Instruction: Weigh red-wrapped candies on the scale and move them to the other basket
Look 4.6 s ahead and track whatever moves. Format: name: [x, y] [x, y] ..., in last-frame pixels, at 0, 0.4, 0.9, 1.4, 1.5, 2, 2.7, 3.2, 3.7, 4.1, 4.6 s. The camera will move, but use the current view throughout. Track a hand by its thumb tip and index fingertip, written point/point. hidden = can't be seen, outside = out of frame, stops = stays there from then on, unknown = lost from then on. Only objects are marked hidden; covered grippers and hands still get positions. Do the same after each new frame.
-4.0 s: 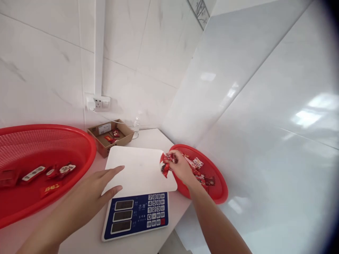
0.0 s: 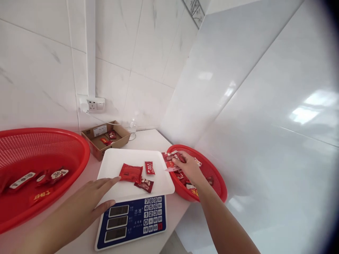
pink candy packet: [171, 166] [158, 178] stops
narrow dark red candy bar: [174, 157] [165, 156] [195, 174] [196, 174] [198, 174] [195, 174] [142, 162] stops
left hand: [112, 198]/[117, 179] [111, 198]/[117, 177] [108, 177]/[108, 167] [108, 177]/[108, 169] [108, 177]/[108, 169] [113, 178]/[112, 170] [110, 179]/[111, 169] [111, 178]/[113, 169] [114, 179]/[116, 169] stops
right hand: [173, 158]/[173, 155] [165, 159]/[167, 155] [192, 176]/[198, 173] [194, 175]/[197, 173] [195, 175]/[198, 173] [194, 177]/[195, 173] [167, 174]/[170, 162] [181, 180]/[182, 177] stops

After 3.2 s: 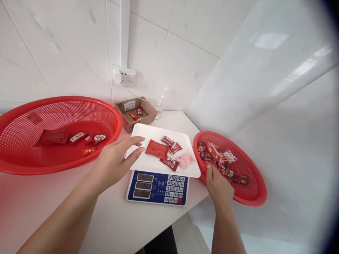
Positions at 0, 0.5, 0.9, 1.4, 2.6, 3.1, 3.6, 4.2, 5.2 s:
red basket full of candies: [229, 168] [230, 168] [230, 168] [230, 167] [230, 167] [232, 170] [235, 174] [241, 176] [248, 180]
large red mesh basket: [59, 134] [59, 134] [59, 134] [59, 134] [59, 134] [59, 134] [59, 134] [59, 134] [48, 138]
left hand: [142, 148]/[143, 141] [145, 150]/[145, 142] [145, 151]/[145, 142] [146, 152]/[146, 144] [144, 150]/[145, 142] [144, 150]/[144, 142] [145, 151]/[145, 143] [154, 161]/[155, 152] unknown
right hand: [209, 166]/[208, 164] [208, 167]/[208, 165] [209, 167]/[208, 165] [209, 167]/[208, 165] [201, 163]/[200, 162] [201, 162]/[202, 160] [204, 162]/[202, 159] [203, 163]/[201, 159] [205, 166]/[201, 161]

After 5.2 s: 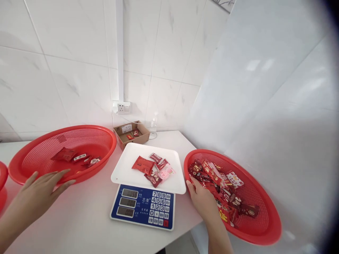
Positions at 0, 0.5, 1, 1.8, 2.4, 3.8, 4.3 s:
large red snack packet with yellow lettering: [143, 165] [143, 165] [141, 163] [137, 159] [141, 163] [130, 160] [130, 160]

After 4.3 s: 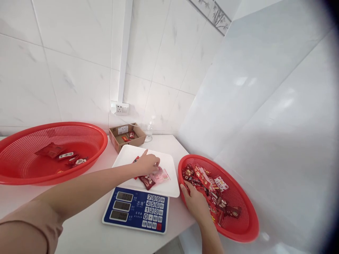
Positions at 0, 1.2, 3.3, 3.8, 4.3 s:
red basket full of candies: [218, 198] [217, 196] [216, 190] [215, 188] [216, 190]
left hand: [161, 168]/[160, 163] [145, 170]/[149, 167] unknown

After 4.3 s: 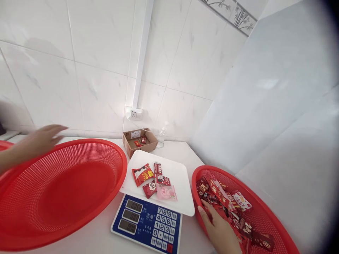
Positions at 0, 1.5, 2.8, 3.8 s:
narrow dark red candy bar: [158, 169] [158, 169] [160, 176] [90, 182]
red basket full of candies: [242, 216] [241, 223] stops
left hand: [78, 132]/[83, 127] [114, 189]/[121, 176] [159, 178]/[163, 173] [173, 196]/[173, 186]

